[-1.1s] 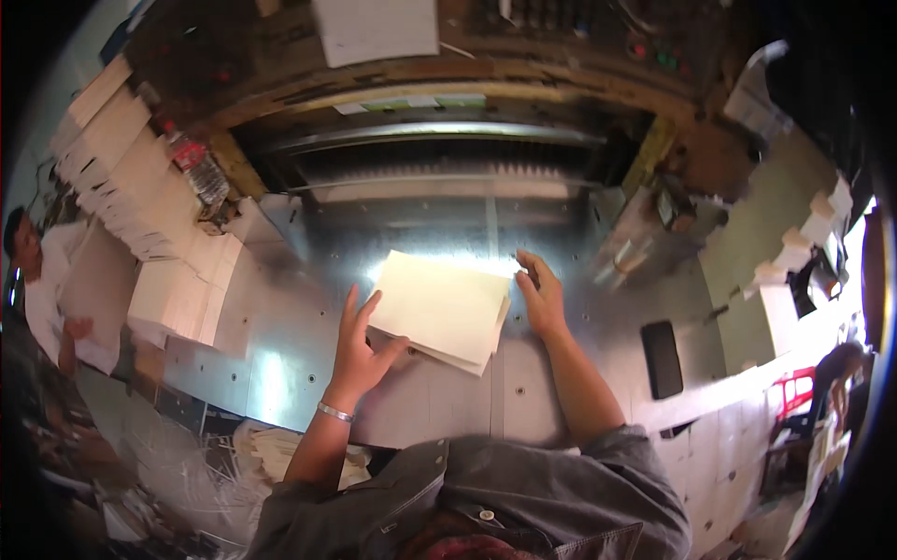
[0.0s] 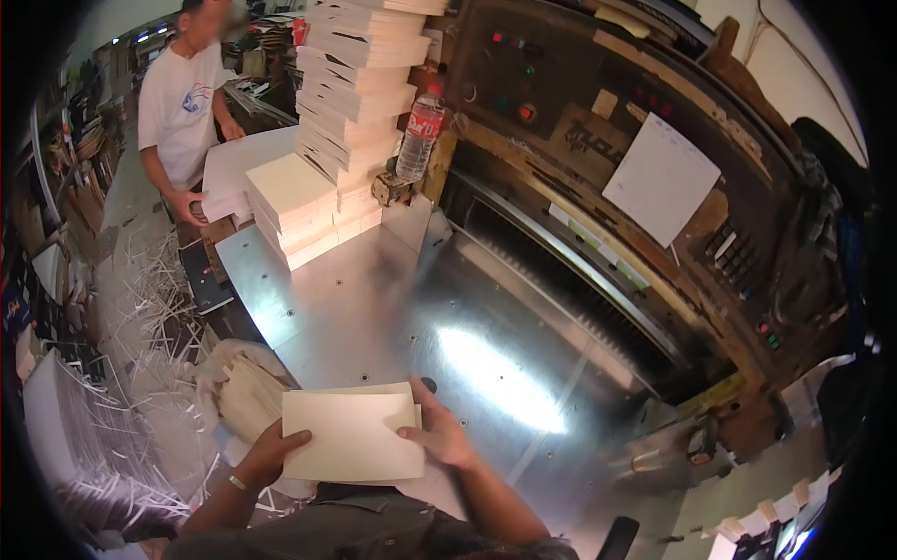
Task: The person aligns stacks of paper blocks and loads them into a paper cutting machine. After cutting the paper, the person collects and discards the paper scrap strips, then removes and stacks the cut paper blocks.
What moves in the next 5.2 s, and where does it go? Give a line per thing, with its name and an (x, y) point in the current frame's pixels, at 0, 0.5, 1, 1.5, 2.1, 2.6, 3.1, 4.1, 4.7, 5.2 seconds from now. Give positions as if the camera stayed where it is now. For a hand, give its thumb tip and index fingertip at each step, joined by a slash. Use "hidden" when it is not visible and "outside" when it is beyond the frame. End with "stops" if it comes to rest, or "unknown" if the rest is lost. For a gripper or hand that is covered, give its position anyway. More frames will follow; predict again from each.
stack of cream paper blocks: (352, 434) (373, 425) (384, 433) (389, 441) (399, 445) (403, 448) (402, 449) (412, 438) (354, 251) (276, 154)
left hand: (307, 432)/(315, 418) (325, 451)/(310, 387) (337, 445)/(326, 404) (358, 467)/(362, 436) (355, 470)/(354, 435) (353, 467)/(353, 434) (349, 469)/(349, 431) (369, 437)/(370, 427) (333, 325)/(310, 293) (334, 327)/(312, 295)
right hand: (401, 432)/(416, 379) (425, 453)/(448, 400) (419, 462)/(440, 422) (421, 472)/(443, 434) (426, 474)/(433, 447) (434, 475)/(437, 450) (436, 474)/(434, 453) (470, 472)/(461, 437) (432, 284)/(407, 275) (313, 153)/(312, 163)

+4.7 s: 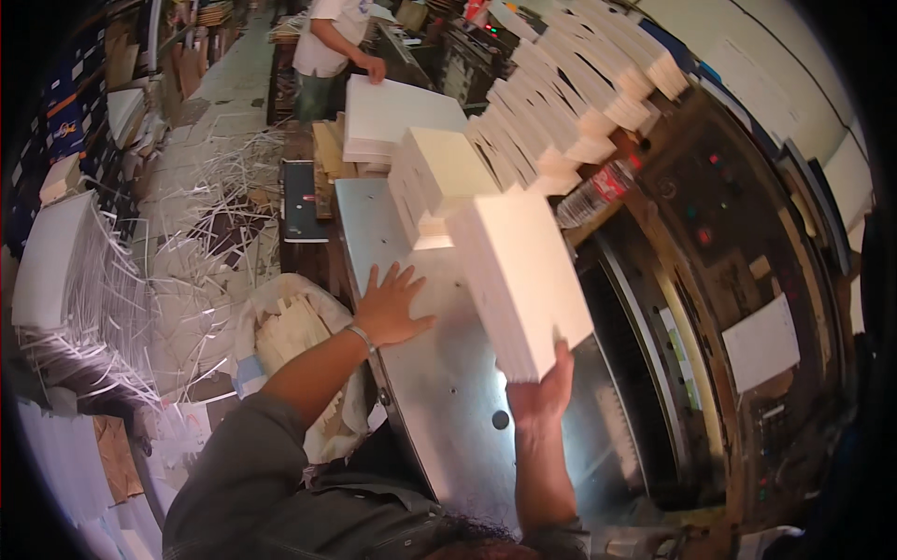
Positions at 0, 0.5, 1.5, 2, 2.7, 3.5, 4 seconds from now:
stack of cream paper blocks: (520, 280) (467, 133) (457, 144) stops
right hand: (567, 340)/(543, 318) (500, 151)/(488, 158) (479, 157)/(468, 164) (522, 210)/(510, 213) (514, 450)/(531, 435) (497, 457)/(518, 439) (483, 447)/(503, 429)

